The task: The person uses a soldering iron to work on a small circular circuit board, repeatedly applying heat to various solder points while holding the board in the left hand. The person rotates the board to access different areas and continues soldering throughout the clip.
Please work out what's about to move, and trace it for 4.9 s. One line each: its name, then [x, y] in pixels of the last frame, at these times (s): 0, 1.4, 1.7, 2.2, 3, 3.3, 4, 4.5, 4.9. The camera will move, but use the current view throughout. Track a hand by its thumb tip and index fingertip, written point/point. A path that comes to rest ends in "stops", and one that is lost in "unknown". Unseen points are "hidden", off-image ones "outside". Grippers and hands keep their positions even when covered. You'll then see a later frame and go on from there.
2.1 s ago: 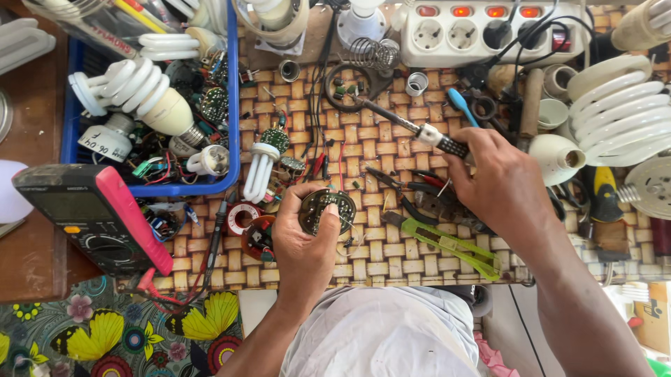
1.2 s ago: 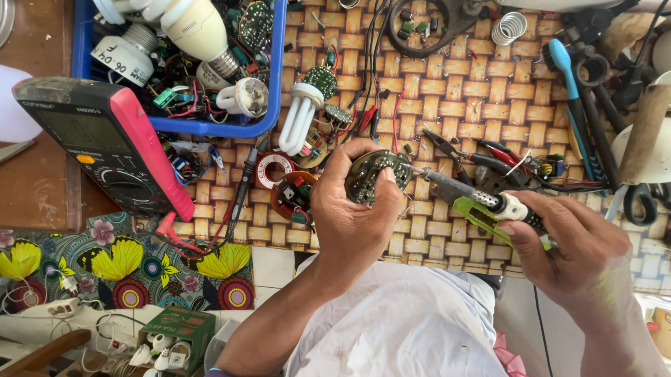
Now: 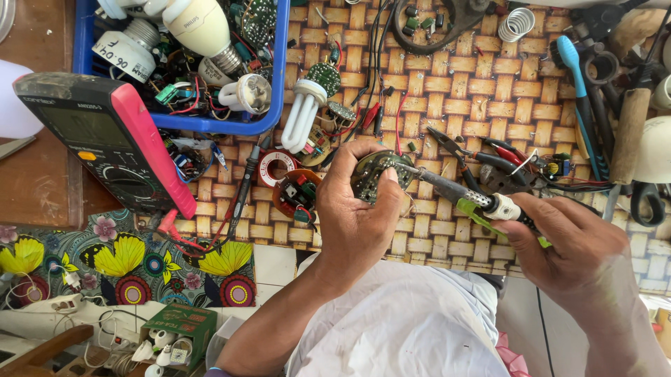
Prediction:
round circuit board: [382, 177] [379, 175] [378, 176] [378, 175] [378, 176] [379, 176] [395, 169] [403, 167] [405, 167]
soldering iron with white collar: [493, 205] [486, 206] [484, 206] [483, 207] [484, 207] [486, 207] [520, 195] [528, 192] [530, 194]
left hand: [390, 174]/[385, 156] [381, 172]/[381, 155] [380, 172]/[378, 153] [381, 172]/[377, 153] [381, 176]/[377, 154] [383, 178]/[381, 155] [397, 175]/[398, 146] [416, 178]/[405, 141] [419, 175]/[409, 142]
right hand: [502, 223]/[517, 201] [495, 227]/[511, 201] [494, 226]/[510, 204] [495, 226]/[509, 206] [493, 228]/[510, 205] [494, 226]/[513, 207] [530, 215]/[549, 189] [541, 218]/[562, 184] [538, 216]/[561, 189]

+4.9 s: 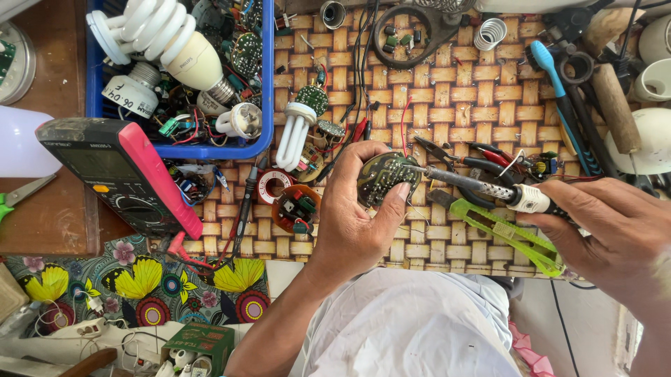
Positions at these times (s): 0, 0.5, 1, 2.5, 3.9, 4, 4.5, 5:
round circuit board: [388, 180] [390, 180] [389, 181] [403, 185] [407, 205] stops
soldering iron with white collar: [516, 196] [512, 198] [516, 204] [488, 193] [471, 192] [473, 191] [475, 187] [516, 191]
left hand: [401, 186]/[389, 156] [403, 188]/[388, 156] [403, 187]/[388, 158] [417, 188]/[400, 162] [416, 209]/[412, 181] [416, 209]/[412, 185] [419, 208]/[416, 185] [418, 203]/[415, 179]
right hand: [526, 216]/[545, 189] [522, 217]/[542, 189] [523, 223]/[540, 195] [453, 223]/[460, 218] [432, 217]/[440, 219] [430, 217]/[441, 221] [431, 218]/[448, 223] [476, 214]/[492, 206]

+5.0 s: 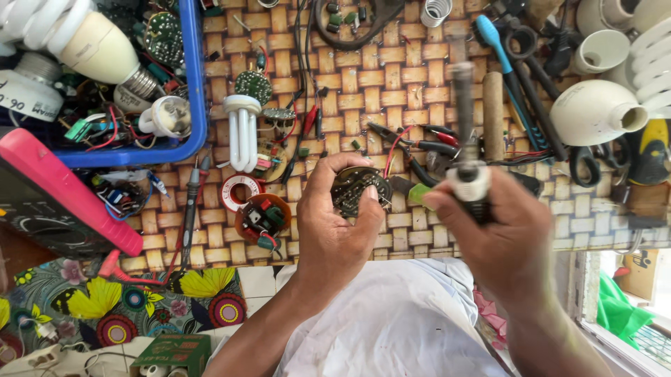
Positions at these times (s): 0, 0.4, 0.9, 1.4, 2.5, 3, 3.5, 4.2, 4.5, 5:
round circuit board: [361, 192] [377, 185] [367, 191] [349, 192] [346, 196] stops
soldering iron with white collar: [468, 172] [507, 126] [528, 159] [496, 210] [476, 216] [474, 217] [483, 213] [482, 209] stops
left hand: [369, 193]/[364, 167] [386, 186]/[384, 161] [375, 192]/[372, 169] [356, 197]/[350, 167] [354, 202]/[344, 168] [354, 204]/[344, 171] stops
right hand: [430, 199]/[445, 189] [483, 148]/[525, 149] [507, 186]/[542, 174] [498, 228]/[509, 187] [475, 225]/[479, 201] [473, 229]/[477, 203] [480, 229]/[491, 199] [480, 226]/[495, 197] stops

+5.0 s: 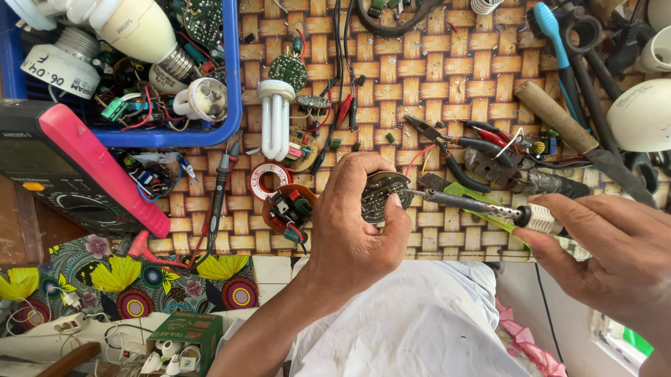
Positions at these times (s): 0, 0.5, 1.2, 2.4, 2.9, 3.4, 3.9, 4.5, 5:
round circuit board: [386, 196] [386, 196] [389, 198] [393, 197] [404, 201] [399, 197] stops
soldering iron with white collar: [523, 216] [523, 215] [525, 216] [540, 220] [456, 209] [467, 193] [466, 194] [458, 188] [452, 191]
left hand: [389, 202]/[388, 173] [390, 202]/[389, 173] [392, 204]/[394, 174] [399, 203]/[396, 171] [411, 208]/[405, 173] [428, 215]/[398, 158] [418, 204]/[403, 160] [415, 197]/[408, 164] [409, 200]/[407, 167]
right hand: [521, 231]/[538, 202] [518, 233]/[538, 203] [522, 234]/[544, 204] [539, 239]/[549, 205] [434, 225]/[442, 214] [440, 211]/[445, 213] [429, 210]/[438, 217] [425, 207]/[434, 214] [422, 212]/[429, 213]

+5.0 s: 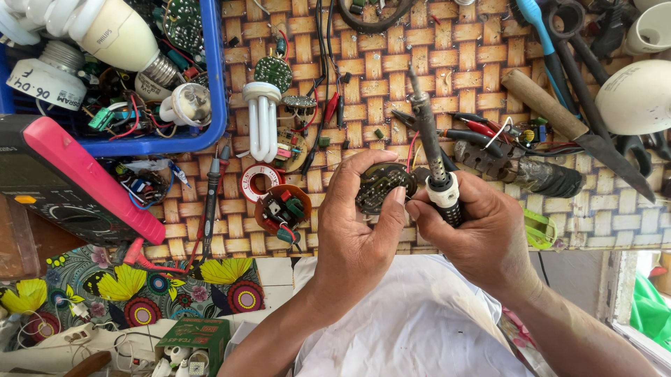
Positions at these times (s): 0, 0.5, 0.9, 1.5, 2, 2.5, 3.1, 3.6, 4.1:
round circuit board: [385, 188] [383, 191] [362, 186] [360, 187] [361, 188] [361, 190] [362, 192] stops
soldering iron with white collar: [440, 181] [442, 184] [515, 209] [498, 214] [495, 216] [496, 217] [506, 208] stops
left hand: [394, 192]/[391, 159] [393, 193]/[393, 167] [367, 190]/[369, 164] [365, 191]/[365, 164] [367, 190]/[367, 161] [367, 192]/[370, 166] [366, 196]/[369, 169] stops
right hand: [412, 204]/[419, 205] [416, 214]/[424, 202] [513, 225]/[523, 193] [497, 225]/[508, 204] [492, 226]/[502, 206] [496, 227]/[509, 208] [504, 224]/[519, 197] [503, 222]/[527, 194] [504, 224]/[530, 193]

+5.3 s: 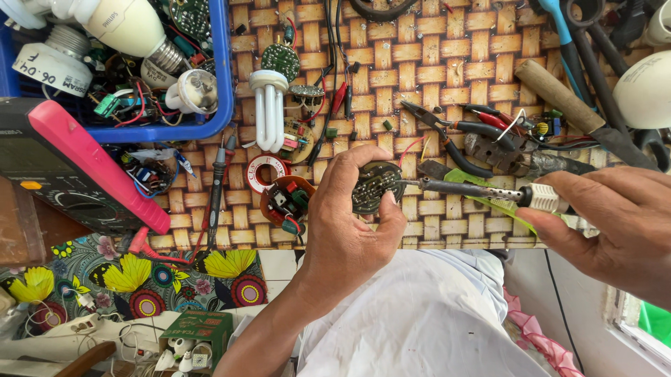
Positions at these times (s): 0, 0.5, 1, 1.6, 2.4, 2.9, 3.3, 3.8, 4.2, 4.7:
round circuit board: [376, 187] [381, 189] [383, 189] [384, 189] [389, 189] stops
left hand: [384, 199]/[384, 158] [385, 201]/[389, 159] [389, 202]/[395, 160] [388, 202]/[394, 160] [398, 199]/[396, 156] [394, 201]/[390, 158] [393, 203]/[390, 163] [394, 202]/[390, 163] [396, 201]/[392, 160] [399, 201]/[399, 164]
right hand: [522, 219]/[550, 184] [529, 220]/[558, 183] [530, 221]/[560, 184] [534, 219]/[563, 184] [536, 227]/[554, 195] [527, 223]/[549, 192] stops

